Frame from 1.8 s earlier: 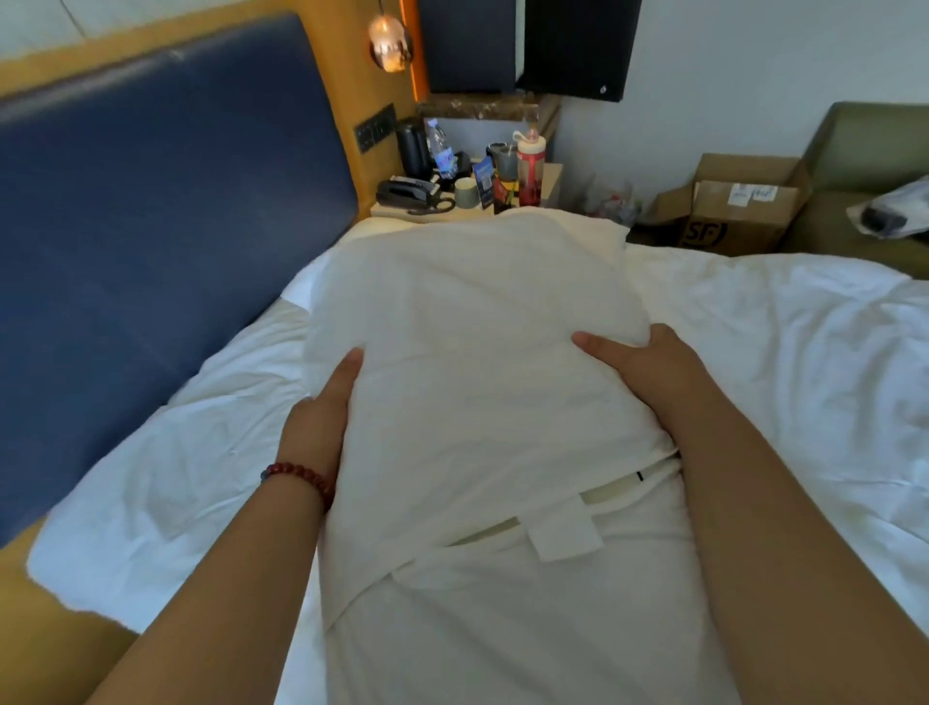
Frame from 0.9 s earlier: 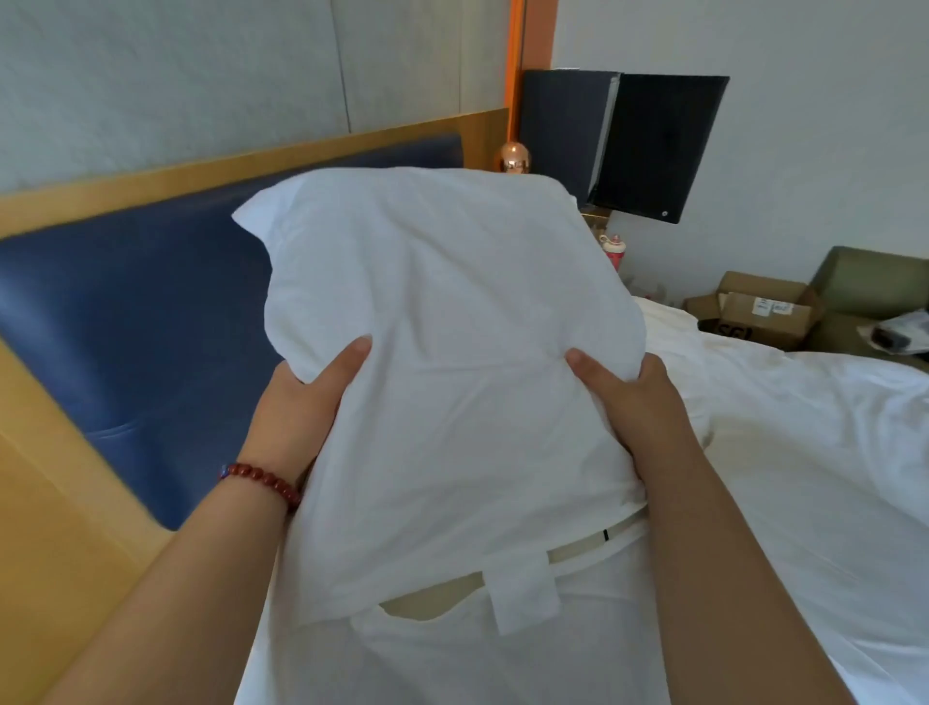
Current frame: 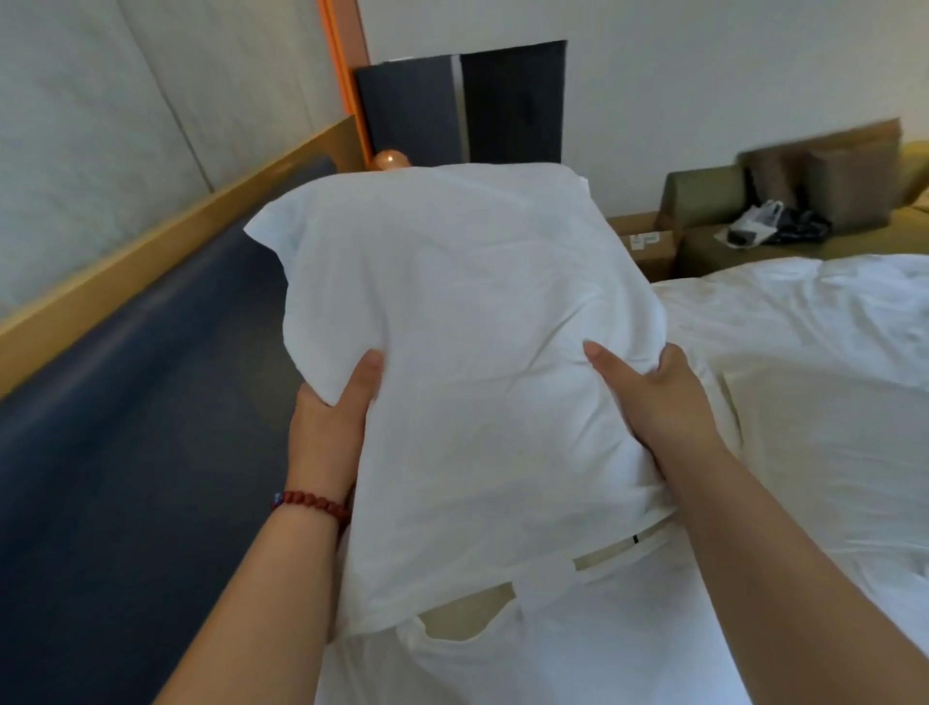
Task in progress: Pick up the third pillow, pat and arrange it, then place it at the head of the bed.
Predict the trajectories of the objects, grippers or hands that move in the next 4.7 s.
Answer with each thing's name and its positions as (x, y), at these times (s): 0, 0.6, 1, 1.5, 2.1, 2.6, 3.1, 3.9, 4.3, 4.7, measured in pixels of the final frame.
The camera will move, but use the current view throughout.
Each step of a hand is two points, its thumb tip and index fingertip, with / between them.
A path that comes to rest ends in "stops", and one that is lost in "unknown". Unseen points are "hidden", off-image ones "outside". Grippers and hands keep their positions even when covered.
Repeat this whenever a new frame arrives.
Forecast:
white pillow: (501, 472) (491, 354) (484, 348) (480, 369) (475, 372) (470, 372) (475, 372) (455, 285) (484, 313) (492, 335)
left hand: (373, 349)/(359, 339) (414, 285)/(399, 287) (440, 302)/(415, 321) (449, 348)/(421, 365) (445, 355)/(416, 373) (443, 358)/(419, 381) (440, 352)/(420, 366) (446, 260)/(453, 256) (452, 310)/(449, 316) (446, 332)/(443, 371)
right hand: (592, 337)/(637, 351) (534, 269)/(571, 286) (510, 296)/(541, 301) (501, 345)/(534, 343) (502, 349)/(533, 355) (499, 346)/(532, 355) (501, 344)/(534, 342) (445, 241)/(454, 265) (492, 270)/(508, 280) (503, 298)/(523, 301)

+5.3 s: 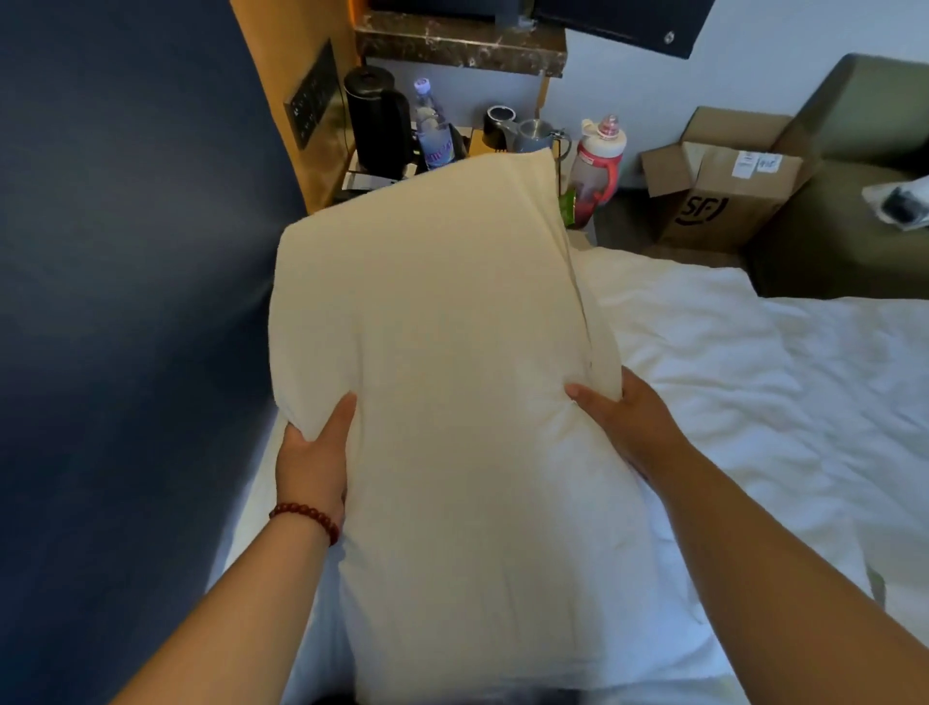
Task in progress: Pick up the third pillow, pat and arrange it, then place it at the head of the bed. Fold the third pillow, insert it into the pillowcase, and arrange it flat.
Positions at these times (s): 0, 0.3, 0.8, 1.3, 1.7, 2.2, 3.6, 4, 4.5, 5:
white pillow: (464, 429) (476, 421) (440, 328) (364, 310) (385, 363) (373, 354) (361, 369) (379, 378) (387, 387) (373, 422)
left hand: (348, 391)/(331, 391) (371, 392)/(334, 368) (164, 226)/(184, 229) (219, 371)/(48, 381) (301, 433)/(141, 467) (334, 319)/(285, 246) (416, 424)/(409, 376) (431, 435)/(425, 383) (424, 438)/(407, 393) (387, 538)/(352, 531)
right hand: (571, 388)/(578, 374) (606, 318)/(605, 335) (601, 253)/(626, 215) (442, 85)/(437, 115) (364, 277)/(393, 228) (371, 319)/(394, 273) (509, 432)/(562, 434) (519, 451)/(560, 454) (547, 507)/(560, 529) (545, 579)/(546, 589)

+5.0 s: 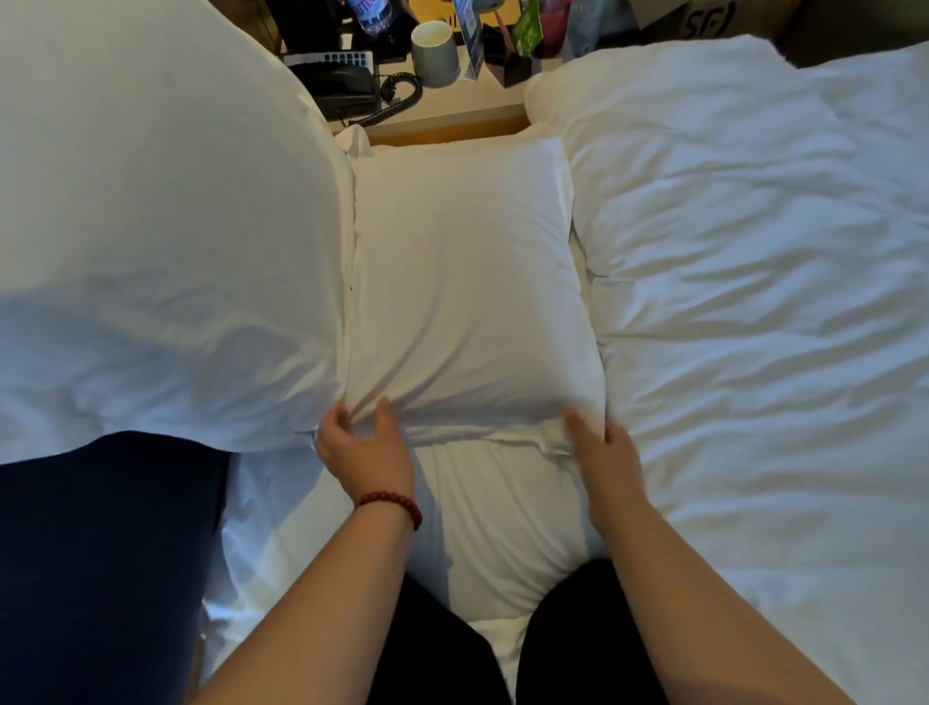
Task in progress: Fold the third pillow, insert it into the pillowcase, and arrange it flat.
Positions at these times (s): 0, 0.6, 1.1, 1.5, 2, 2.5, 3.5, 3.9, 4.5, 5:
white pillow: (334, 276) (336, 297) (329, 309) (325, 322) (286, 321) (118, 221) (238, 267) (232, 219) (248, 173) (225, 111)
left hand: (382, 399)/(347, 404) (370, 452)/(369, 452) (300, 453)/(305, 448) (240, 447)/(240, 456) (176, 454)/(185, 445) outside outside outside outside outside
right hand: (567, 409)/(573, 424) (548, 437)/(546, 434) (450, 428)/(451, 427) (386, 439)/(389, 433) (346, 442)/(337, 450) outside outside outside outside outside

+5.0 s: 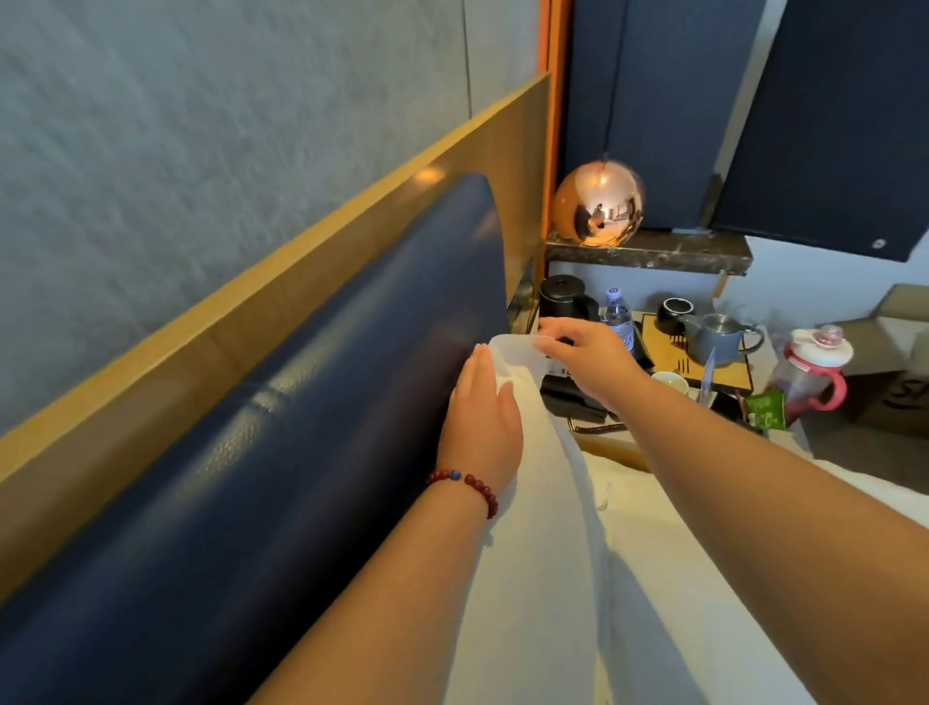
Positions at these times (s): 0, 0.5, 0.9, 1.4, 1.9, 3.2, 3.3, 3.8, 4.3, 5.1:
white pillow: (588, 567) (588, 572) (589, 581) (592, 623) (589, 615) (560, 589) (560, 588) (586, 617) (586, 648) (621, 687)
left hand: (505, 378)/(479, 339) (499, 386)/(511, 403) (488, 386)/(503, 399) (547, 431)/(519, 386) (634, 487)/(616, 471) (568, 441)/(554, 443) (581, 438)/(572, 437) (668, 546)/(645, 516) (697, 686)/(663, 620) outside
right hand: (537, 336)/(533, 328) (549, 301)/(542, 319) (534, 371)/(515, 376) (603, 494)/(599, 489) (702, 582)/(717, 548) (718, 605)/(737, 575) (717, 605)/(736, 574) outside/(832, 684) outside outside

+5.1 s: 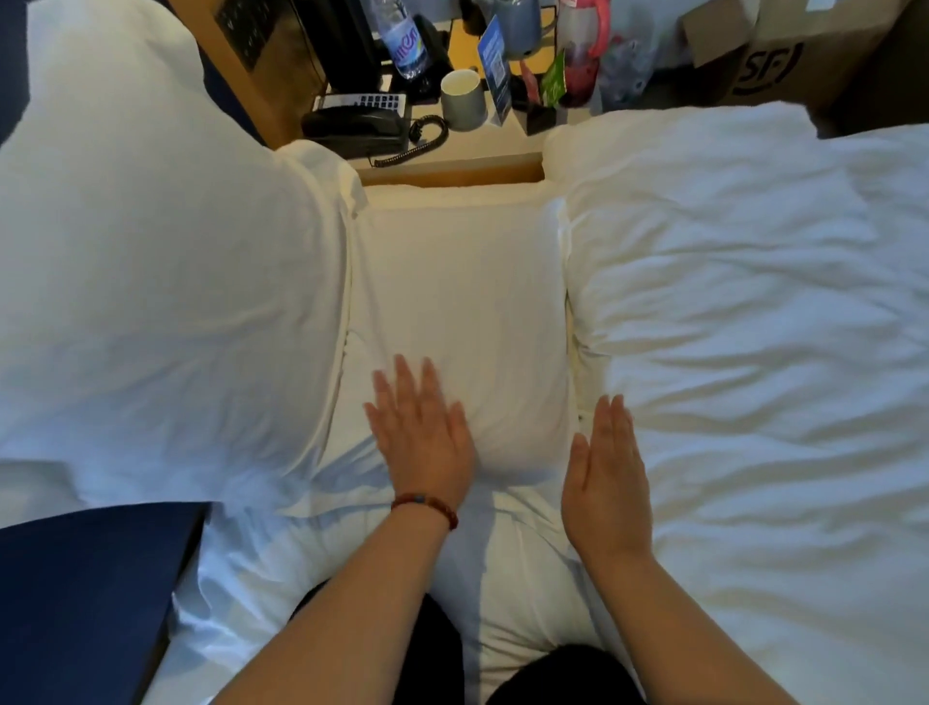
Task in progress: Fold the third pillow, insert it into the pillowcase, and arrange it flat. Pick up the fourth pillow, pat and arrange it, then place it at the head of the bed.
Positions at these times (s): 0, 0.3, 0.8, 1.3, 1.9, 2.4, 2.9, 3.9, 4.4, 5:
white pillow: (334, 320) (339, 324) (329, 329) (330, 361) stops
left hand: (454, 408)/(428, 366) (551, 501)/(564, 471) (396, 434)/(355, 383) (340, 556)/(311, 515) outside outside outside unknown
right hand: (582, 437)/(606, 401) (563, 451)/(568, 407) (502, 438)/(513, 387) (497, 503)/(556, 471) outside outside outside unknown

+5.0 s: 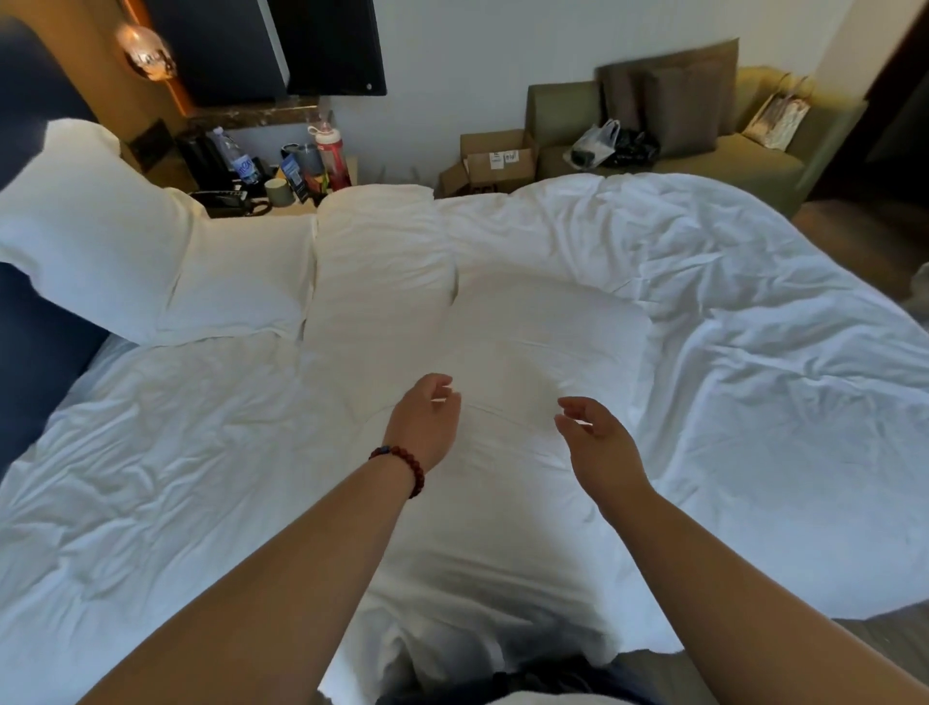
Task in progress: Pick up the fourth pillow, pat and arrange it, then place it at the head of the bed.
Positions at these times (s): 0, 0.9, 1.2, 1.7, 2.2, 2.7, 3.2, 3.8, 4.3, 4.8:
white pillow: (515, 429) (510, 433) (505, 438) (359, 430) outside outside (185, 440) (278, 466) (303, 467) (310, 464)
left hand: (453, 390)/(451, 378) (473, 320)/(423, 348) (475, 312)/(453, 345) (245, 328)/(220, 358) outside outside (169, 406)/(180, 392) (263, 432)/(253, 410) (200, 411)/(158, 395) (181, 392)/(165, 404)
right hand: (562, 414)/(559, 399) (569, 349)/(624, 362) (578, 345)/(631, 350) (430, 306)/(464, 288) outside/(2, 350) outside/(51, 312) (129, 336)/(214, 326) (261, 375)/(344, 363) (282, 389)/(353, 371) (281, 373)/(353, 371)

